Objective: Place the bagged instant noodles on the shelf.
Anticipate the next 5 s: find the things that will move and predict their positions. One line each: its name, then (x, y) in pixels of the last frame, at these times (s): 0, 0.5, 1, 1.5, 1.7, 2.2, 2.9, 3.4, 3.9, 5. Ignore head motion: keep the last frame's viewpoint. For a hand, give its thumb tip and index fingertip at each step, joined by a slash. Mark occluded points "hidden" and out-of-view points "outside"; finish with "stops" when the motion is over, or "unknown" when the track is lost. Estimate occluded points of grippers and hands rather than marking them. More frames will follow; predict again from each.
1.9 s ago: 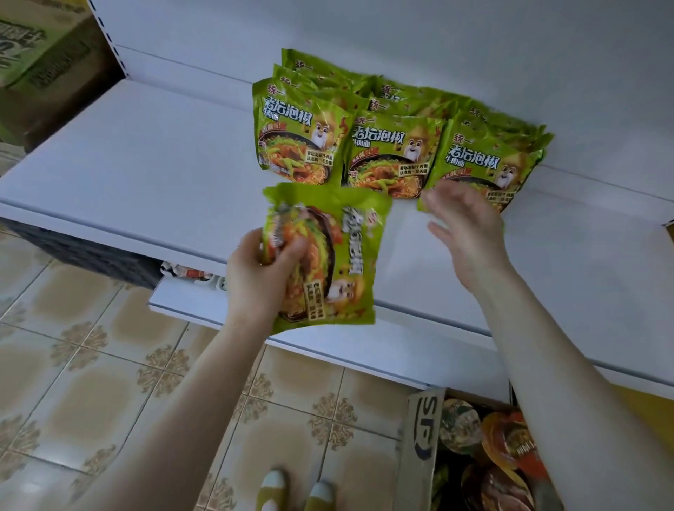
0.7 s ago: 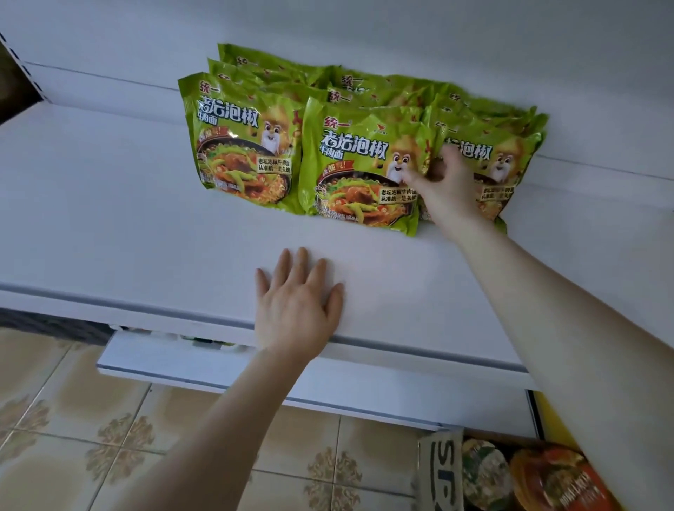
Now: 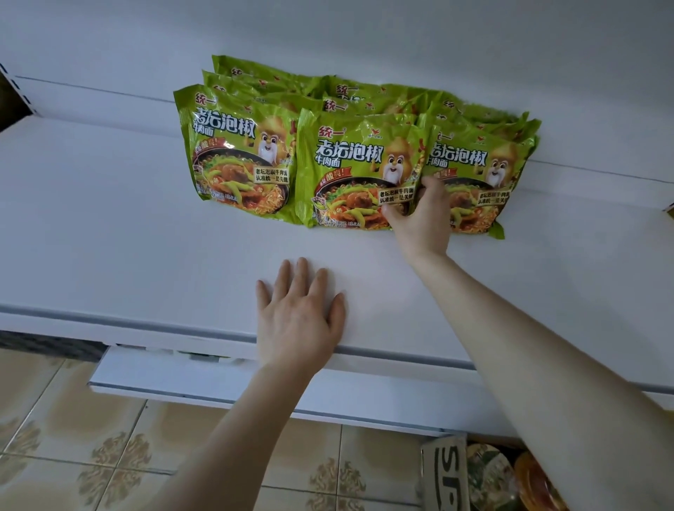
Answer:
green instant noodle bag: hidden hidden outside outside outside outside outside outside outside (562, 499)
green instant noodle bag: hidden hidden hidden hidden hidden outside outside outside outside (441, 505)
left hand: (338, 295)/(318, 283) (374, 300)/(358, 291) (671, 442)/(622, 424) outside outside outside outside outside outside outside
right hand: (385, 200)/(422, 177) (439, 204)/(444, 193) outside outside outside outside outside outside outside (621, 462)/(606, 470)

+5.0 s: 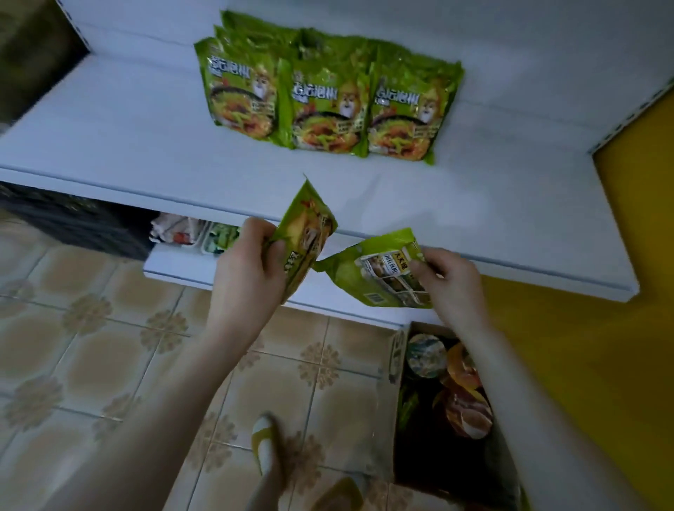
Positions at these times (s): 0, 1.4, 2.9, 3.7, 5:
green instant noodle bag: (379, 272) (283, 187) (310, 193) (416, 146) (411, 131)
green instant noodle bag: (302, 239) (179, 185) (197, 199) (319, 166) (338, 151)
left hand: (275, 236)/(273, 233) (147, 179)/(149, 178) (168, 192)/(172, 201) (293, 144)/(293, 143) (325, 118)/(319, 112)
right hand: (411, 259)/(405, 263) (285, 230)/(274, 220) (314, 216)/(314, 216) (456, 145)/(446, 141) (418, 157)/(436, 151)

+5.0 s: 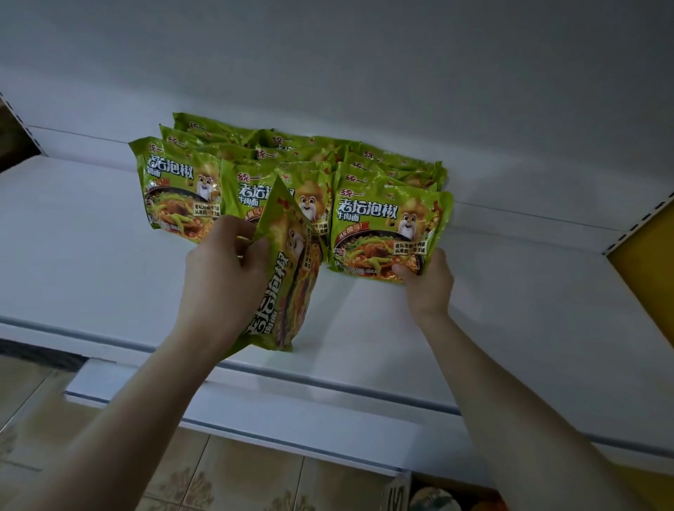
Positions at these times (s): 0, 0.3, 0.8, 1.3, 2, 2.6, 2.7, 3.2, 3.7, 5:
green instant noodle bag: (278, 269) (283, 266) (290, 266) (247, 252) outside (102, 193) (107, 192) (116, 195) (124, 197) (129, 216)
left hand: (255, 228)/(250, 220) (258, 226)/(253, 219) (264, 230)/(260, 224) (231, 212)/(240, 203) (11, 209)/(39, 192) (100, 288)/(112, 263) (103, 288)/(114, 264) (114, 289)/(115, 274) (111, 290)/(115, 273) (294, 479)/(282, 470)
right hand: (397, 263)/(420, 256) (396, 263)/(422, 257) (405, 271)/(432, 262) (310, 233)/(310, 207) (181, 247)/(181, 238) (201, 207)/(212, 213) (204, 205)/(214, 212) (207, 215)/(226, 212) (214, 222)/(237, 216) (432, 379)/(444, 374)

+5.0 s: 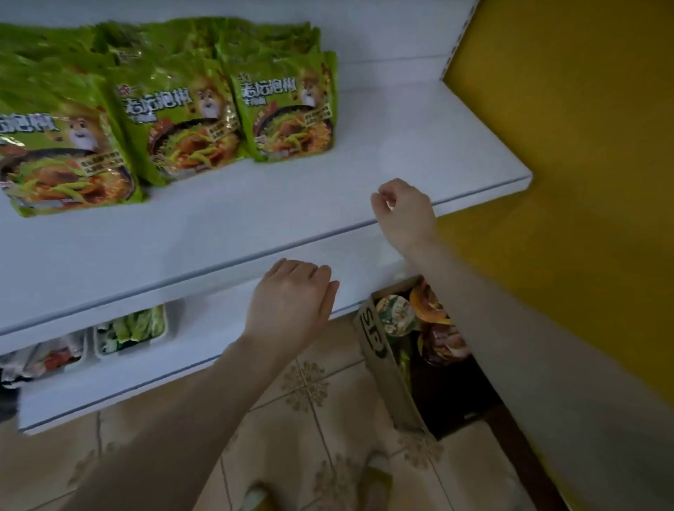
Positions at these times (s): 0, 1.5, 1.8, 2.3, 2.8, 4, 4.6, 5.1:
green instant noodle bag: hidden (409, 373) (404, 372) (421, 374) (424, 372) (508, 317) (460, 270) (271, 243)
green instant noodle bag: hidden (404, 372) (398, 376) (398, 379) (416, 378) (471, 331) (381, 329) (90, 362)
left hand: (329, 278)/(314, 288) (403, 352)/(403, 353) (398, 355)/(398, 356) (394, 362)/(397, 361) (409, 357)/(408, 358) (453, 327)/(443, 327) (350, 330)/(335, 350) outside/(13, 408)
right hand: (377, 190)/(380, 187) (418, 379)/(422, 378) (400, 379)/(402, 383) (424, 385)/(423, 387) (431, 383)/(427, 383) (521, 320)/(508, 310) (484, 270)/(473, 264) (296, 236)/(306, 241)

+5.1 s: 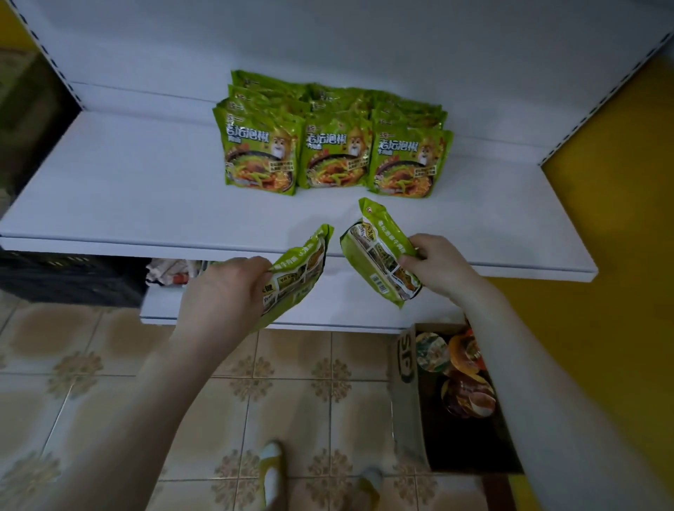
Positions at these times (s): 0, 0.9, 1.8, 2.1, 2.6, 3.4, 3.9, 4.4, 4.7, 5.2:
green instant noodle bag: (380, 252) (307, 196) (318, 223) (317, 225) (322, 226) (347, 200) (343, 171) (338, 167) stops
green instant noodle bag: (292, 276) (216, 239) (239, 253) (240, 256) (231, 257) (249, 231) (270, 215) (272, 221) (277, 219) (285, 217)
left hand: (260, 275)/(256, 283) (187, 237)/(189, 253) (215, 257)/(217, 271) (215, 258)/(218, 274) (205, 262)/(210, 272) (225, 228)/(223, 244) (244, 206)/(243, 221) (247, 214)/(248, 229) (252, 212)/(252, 228) (259, 212)/(260, 226)
right hand: (398, 253)/(401, 259) (319, 190)/(316, 182) (337, 238)/(334, 230) (327, 223)/(322, 216) (285, 241)/(278, 235) (356, 161)/(362, 166) (376, 155)/(381, 164) (369, 153)/(374, 163) (364, 160)/(370, 165) (358, 166)/(362, 164)

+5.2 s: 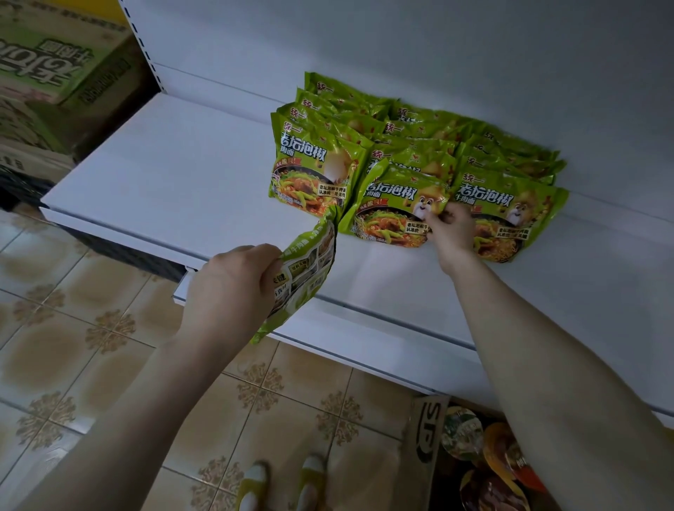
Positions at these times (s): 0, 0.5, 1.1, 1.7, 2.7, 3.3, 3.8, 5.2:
green instant noodle bag: (302, 272) (314, 289) (392, 357) (531, 389) (515, 267) (494, 238) (493, 239) (498, 235)
left hand: (268, 262)/(269, 276) (286, 265)/(281, 278) (414, 403)/(388, 403) (459, 348)/(448, 302) (458, 276)/(421, 245) (436, 309)/(405, 297) (438, 307)/(406, 295) (533, 431)/(500, 425)
right hand: (422, 209)/(428, 207) (435, 210)/(438, 217) (418, 314)/(419, 319) (511, 309)/(499, 295) (527, 265)/(531, 264) (514, 241)/(514, 239) (484, 261)/(509, 244) (619, 346)/(614, 341)

